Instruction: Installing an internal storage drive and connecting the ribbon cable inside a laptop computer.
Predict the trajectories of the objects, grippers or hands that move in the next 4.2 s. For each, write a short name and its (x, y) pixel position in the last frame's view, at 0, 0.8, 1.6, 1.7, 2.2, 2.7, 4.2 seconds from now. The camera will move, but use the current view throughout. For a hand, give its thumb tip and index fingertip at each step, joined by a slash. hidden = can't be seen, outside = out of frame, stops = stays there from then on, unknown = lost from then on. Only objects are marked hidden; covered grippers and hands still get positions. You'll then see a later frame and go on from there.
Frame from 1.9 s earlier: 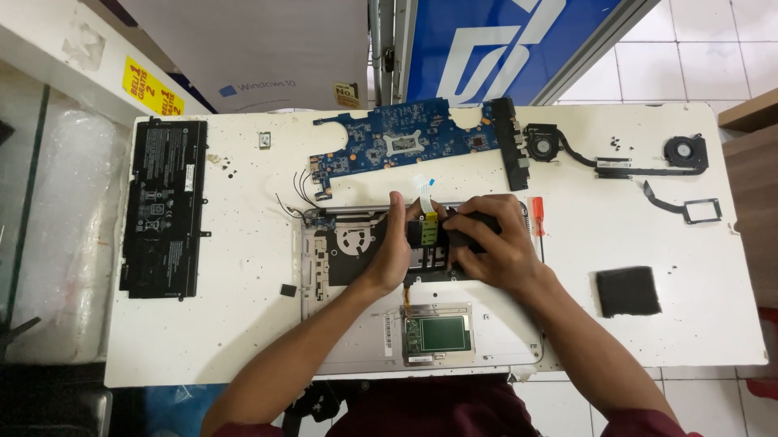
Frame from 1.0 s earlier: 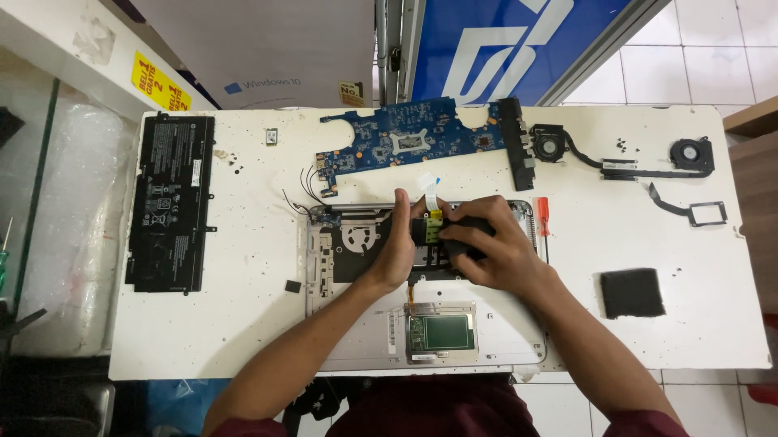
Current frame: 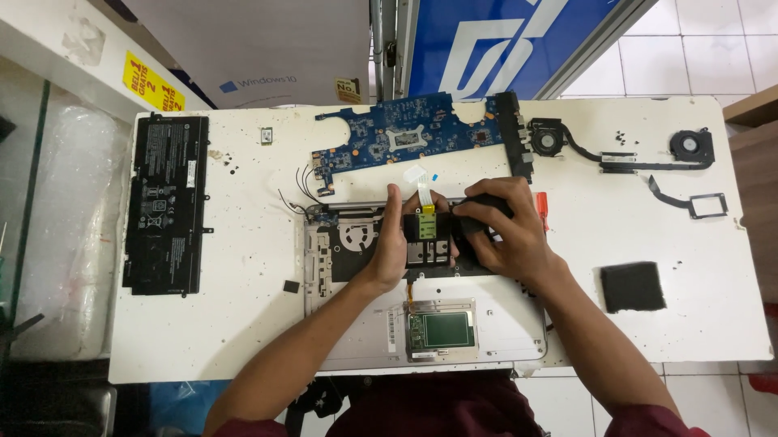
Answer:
black cleaning sponge: (483, 216) (489, 214) (483, 218) (475, 226) (468, 231) (469, 225) (485, 217)
right hand: (470, 216)/(458, 214) (475, 215)/(462, 213) (469, 219)/(459, 216) (460, 232)/(450, 227) (453, 239)/(445, 233) (460, 229)/(447, 223) (478, 210)/(461, 210)

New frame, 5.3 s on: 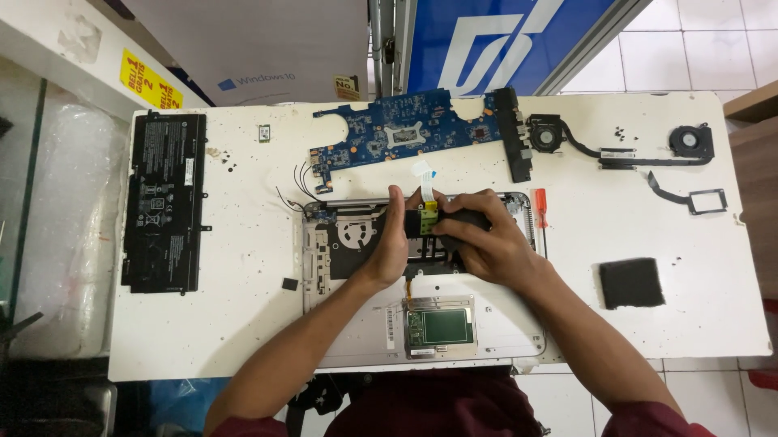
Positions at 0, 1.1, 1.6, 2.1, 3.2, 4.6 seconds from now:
black cleaning sponge: (464, 227) (465, 223) (469, 221) (469, 220) (474, 218) (484, 211)
right hand: (456, 222)/(436, 231) (458, 216)/(437, 228) (461, 214)/(441, 226) (458, 215)/(443, 225) (465, 219)/(447, 221) (472, 210)/(456, 208)

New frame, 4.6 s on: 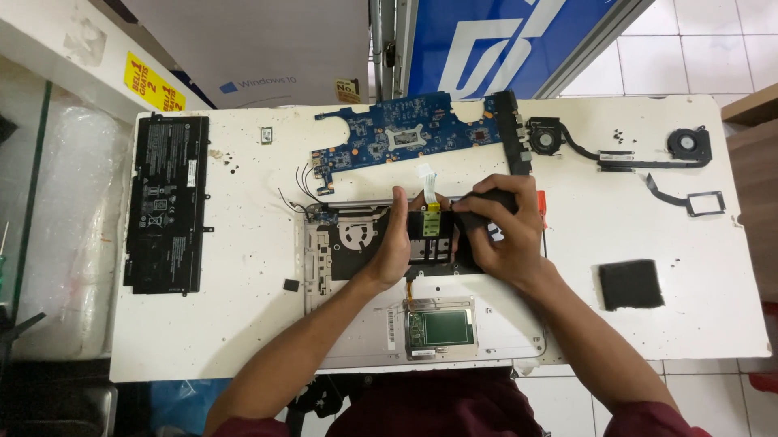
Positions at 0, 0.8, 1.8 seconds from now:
black cleaning sponge: (486, 211) (485, 219) (472, 226)
right hand: (475, 211)/(458, 208) (468, 220)/(458, 223) (455, 230)/(445, 233)

